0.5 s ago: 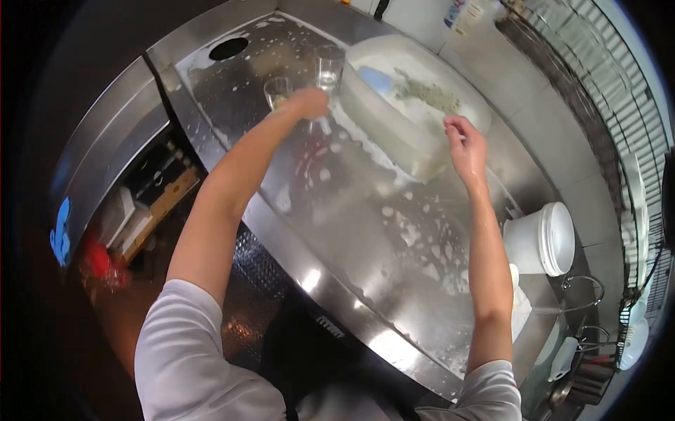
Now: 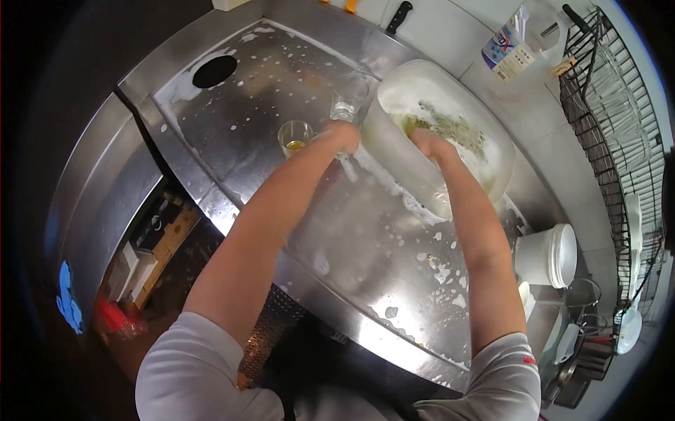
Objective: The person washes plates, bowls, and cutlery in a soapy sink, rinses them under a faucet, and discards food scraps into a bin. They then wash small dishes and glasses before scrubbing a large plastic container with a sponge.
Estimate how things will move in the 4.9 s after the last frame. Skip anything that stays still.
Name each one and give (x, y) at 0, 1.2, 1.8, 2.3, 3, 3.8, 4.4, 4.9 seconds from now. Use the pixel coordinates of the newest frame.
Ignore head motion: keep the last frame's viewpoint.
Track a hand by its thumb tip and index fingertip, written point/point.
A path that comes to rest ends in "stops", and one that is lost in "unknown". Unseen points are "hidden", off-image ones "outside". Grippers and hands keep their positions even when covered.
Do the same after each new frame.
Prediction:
blue-green scouring sponge: hidden (476, 153) (444, 135) (288, 122) (368, 147) (356, 95) (377, 112) (390, 123)
short clear drinking glass: (295, 139) (295, 139) (295, 139) (295, 139) (333, 183) (323, 186) (316, 188) (316, 188)
white ceramic soup spoon: (347, 165) (440, 193) hidden hidden hidden hidden hidden hidden
left hand: (343, 150)/(344, 143) (422, 197)/(419, 195) (336, 286)/(337, 279) outside (324, 173)/(339, 169) (280, 154)/(288, 141) (294, 190)/(296, 162) (282, 156)/(276, 135)
right hand: (411, 153)/(409, 142) (500, 167)/(488, 154) (451, 147)/(454, 133) (293, 140)/(287, 126) (351, 138)/(355, 140) (319, 120)/(326, 101) (419, 119)/(424, 116) (368, 106)/(368, 108)

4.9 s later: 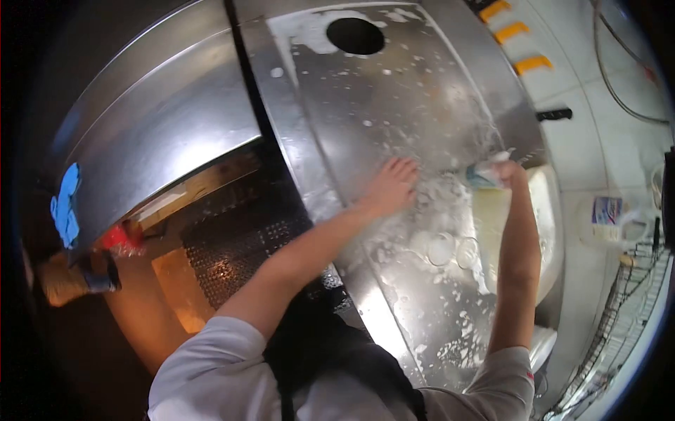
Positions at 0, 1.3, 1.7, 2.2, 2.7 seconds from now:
blue-green scouring sponge: (481, 177) (541, 241) (541, 241) (541, 241) hidden
short clear drinking glass: (440, 249) (429, 241) (447, 339) (470, 415) outside
tall clear drinking glass: hidden (420, 166) (433, 249) (461, 379) (480, 409)
left hand: (415, 193)/(419, 168) (436, 196)/(440, 157) (441, 284)/(457, 260) (476, 401)/(470, 403) outside
right hand: (486, 169)/(483, 168) (446, 245)/(446, 242) (458, 343)/(455, 341) (473, 419)/(474, 415) outside

